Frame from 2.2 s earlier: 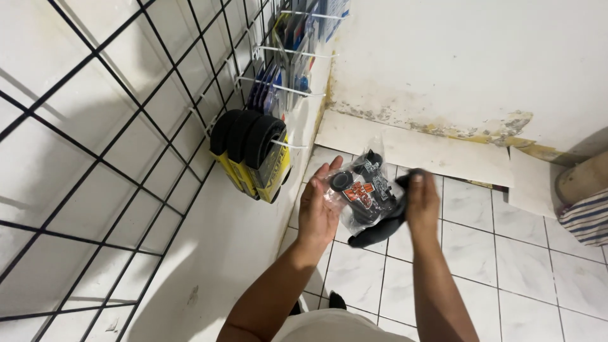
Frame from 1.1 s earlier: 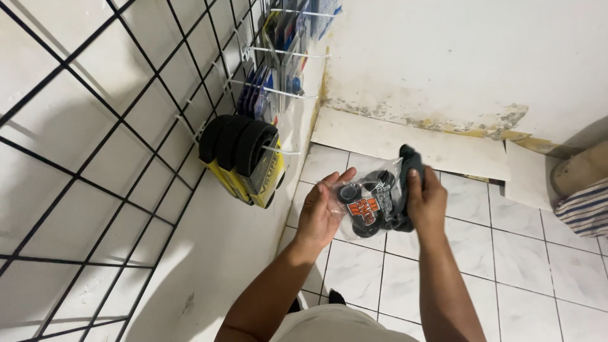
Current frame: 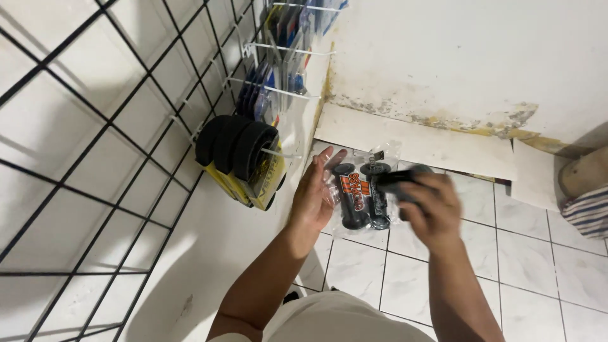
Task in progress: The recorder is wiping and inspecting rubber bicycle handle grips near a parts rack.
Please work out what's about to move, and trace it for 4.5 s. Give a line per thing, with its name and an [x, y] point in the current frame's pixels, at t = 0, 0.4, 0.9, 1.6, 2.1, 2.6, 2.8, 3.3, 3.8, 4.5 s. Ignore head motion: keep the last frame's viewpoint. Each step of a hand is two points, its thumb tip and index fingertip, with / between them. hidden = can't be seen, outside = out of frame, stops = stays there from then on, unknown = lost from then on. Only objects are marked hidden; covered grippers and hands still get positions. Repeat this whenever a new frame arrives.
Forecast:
black handlebar grips in clear plastic bag: [363, 193] [353, 186] [362, 174] [370, 178] [359, 181] [375, 172] [356, 188] [366, 186] [369, 201] [383, 175]
dark grey cloth with yellow lining: [404, 184] [428, 237] [383, 191] [363, 188] [394, 238] [396, 188] [388, 173] [395, 214] [415, 201] [419, 187]
left hand: [313, 158]/[330, 148] [309, 154]/[327, 145] [323, 152]/[337, 143] [328, 153]/[343, 145] [306, 154]/[325, 143] [324, 175]/[340, 163] [323, 180]/[341, 169] [315, 171]/[331, 155] [322, 176]/[342, 167] [323, 188]/[323, 175]
right hand: [396, 201]/[403, 184] [408, 233]/[394, 226] [347, 212]/[342, 188] [349, 207]/[350, 173] [404, 241]/[395, 230] [345, 212]/[340, 188] [372, 196]/[384, 160] [405, 176]/[401, 175] [413, 185]/[402, 155] [403, 184]/[408, 186]

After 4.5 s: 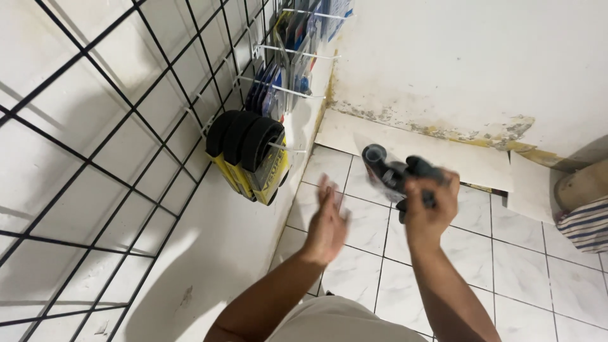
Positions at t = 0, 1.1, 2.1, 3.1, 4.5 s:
black handlebar grips in clear plastic bag: [384, 173] [341, 211] [344, 209] [344, 195] [365, 198]
dark grey cloth with yellow lining: [418, 185] [370, 188] [368, 177] [367, 210] [400, 202]
left hand: [325, 183]/[325, 172] [321, 183]/[344, 171] [319, 185]/[351, 169] [308, 176]/[336, 161] [334, 175]/[348, 164]
right hand: [403, 182]/[407, 184] [358, 204]/[361, 170] [359, 192]/[363, 158] [372, 229]/[362, 212] [378, 227]/[391, 195]

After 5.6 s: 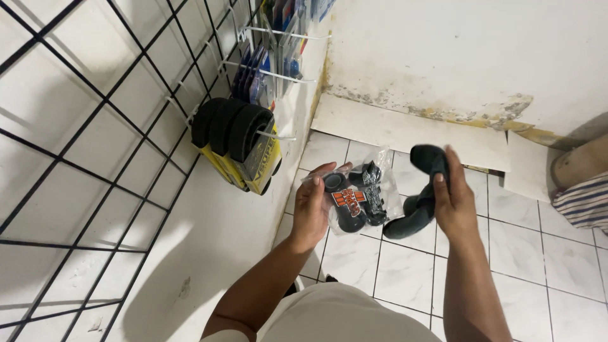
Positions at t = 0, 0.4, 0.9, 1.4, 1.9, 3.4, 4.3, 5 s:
black handlebar grips in clear plastic bag: [356, 197] [363, 216] [361, 216] [365, 215] [360, 217] [358, 192] [360, 201] [357, 208]
dark grey cloth with yellow lining: [423, 193] [409, 208] [399, 201] [405, 202] [401, 204] [417, 171] [361, 189] [365, 182]
left hand: [317, 176]/[335, 161] [337, 187]/[356, 178] [333, 190]/[347, 175] [332, 189]/[338, 186] [326, 190]/[333, 188] [354, 214]/[352, 190] [354, 217]/[352, 191] [356, 219]/[352, 192]
right hand: [435, 177]/[440, 148] [399, 190]/[395, 184] [396, 194]/[398, 195] [404, 199]/[404, 204] [402, 200]/[401, 206] [395, 207]/[395, 190] [366, 218]/[350, 199] [365, 210]/[353, 189]

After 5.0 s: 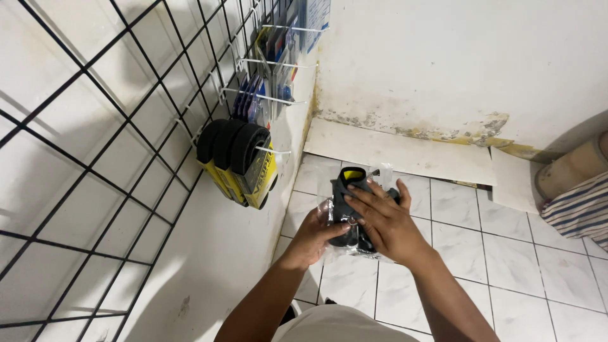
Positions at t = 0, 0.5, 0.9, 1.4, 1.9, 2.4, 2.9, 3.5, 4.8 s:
black handlebar grips in clear plastic bag: [351, 220] [342, 214] [349, 231] [359, 221] [360, 220] [359, 220] [357, 214] [357, 210] [348, 205]
dark grey cloth with yellow lining: [356, 194] [353, 205] [357, 205] [359, 217] [353, 217] [349, 226] [345, 233] [344, 232] [372, 245]
left hand: [351, 230]/[345, 205] [347, 230]/[341, 206] [347, 234]/[345, 213] [326, 216]/[345, 218] [326, 211]/[345, 219] [322, 213]/[345, 214] [319, 210]/[327, 188] [316, 208]/[328, 186] [314, 207]/[315, 176]
right hand: [358, 220]/[346, 201] [356, 233]/[343, 211] [356, 236]/[345, 210] [349, 238]/[340, 211] [354, 240]/[339, 222] [350, 248]/[336, 231] [348, 259]/[333, 242] [348, 260]/[333, 241] [378, 206]/[373, 197]

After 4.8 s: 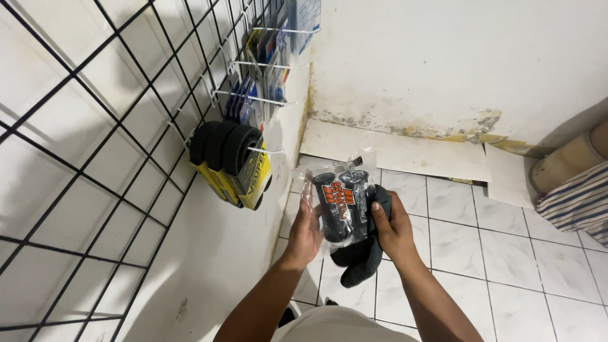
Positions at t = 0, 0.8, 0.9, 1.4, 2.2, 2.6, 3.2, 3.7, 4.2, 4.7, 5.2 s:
black handlebar grips in clear plastic bag: [342, 203] [355, 211] [346, 198] [350, 216] [358, 217] [353, 217] [333, 202] [341, 203] [341, 186] [347, 198] [333, 194]
dark grey cloth with yellow lining: [367, 243] [353, 197] [340, 201] [353, 185] [388, 189] [404, 187] [360, 199] [437, 183] [344, 191] [431, 199] [358, 180]
left hand: [308, 206]/[310, 176] [341, 218]/[334, 188] [332, 217]/[325, 180] [347, 217]/[336, 183] [348, 232]/[336, 188] [351, 238]/[343, 201] [343, 223]/[324, 185] [342, 223]/[327, 186] [308, 205]/[329, 191] [335, 208]/[335, 185] [341, 213]/[326, 179]
right hand: [372, 203]/[367, 195] [347, 231]/[337, 198] [342, 237]/[330, 206] [353, 205]/[346, 174] [391, 177]/[386, 174] [424, 174]/[416, 168] [358, 228]/[361, 194] [441, 197]/[462, 160] [345, 234]/[332, 214] [433, 210]/[452, 186] [359, 212]/[363, 174]

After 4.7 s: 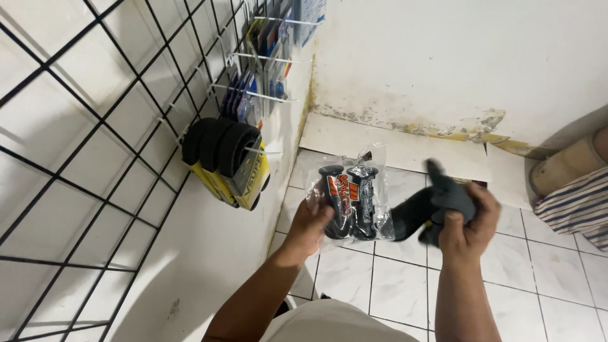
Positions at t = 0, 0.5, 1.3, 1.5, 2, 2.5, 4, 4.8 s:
black handlebar grips in clear plastic bag: [350, 199] [335, 195] [340, 197] [353, 204] [351, 209] [343, 204] [342, 226] [343, 232]
dark grey cloth with yellow lining: [437, 204] [362, 183] [419, 195] [393, 176] [390, 180] [405, 166] [390, 195] [349, 205]
left hand: [337, 210]/[337, 185] [343, 215]/[328, 179] [338, 215]/[326, 179] [350, 227]/[342, 187] [314, 190]/[326, 168] [326, 181]/[330, 181] [331, 211]/[334, 209] [337, 210]/[339, 213]
right hand: [439, 217]/[460, 191] [362, 216]/[367, 176] [422, 188]/[425, 172] [392, 195]/[389, 177] [377, 197]/[379, 195] [402, 185]/[391, 172] [384, 214]/[393, 190] [350, 223]/[352, 197]

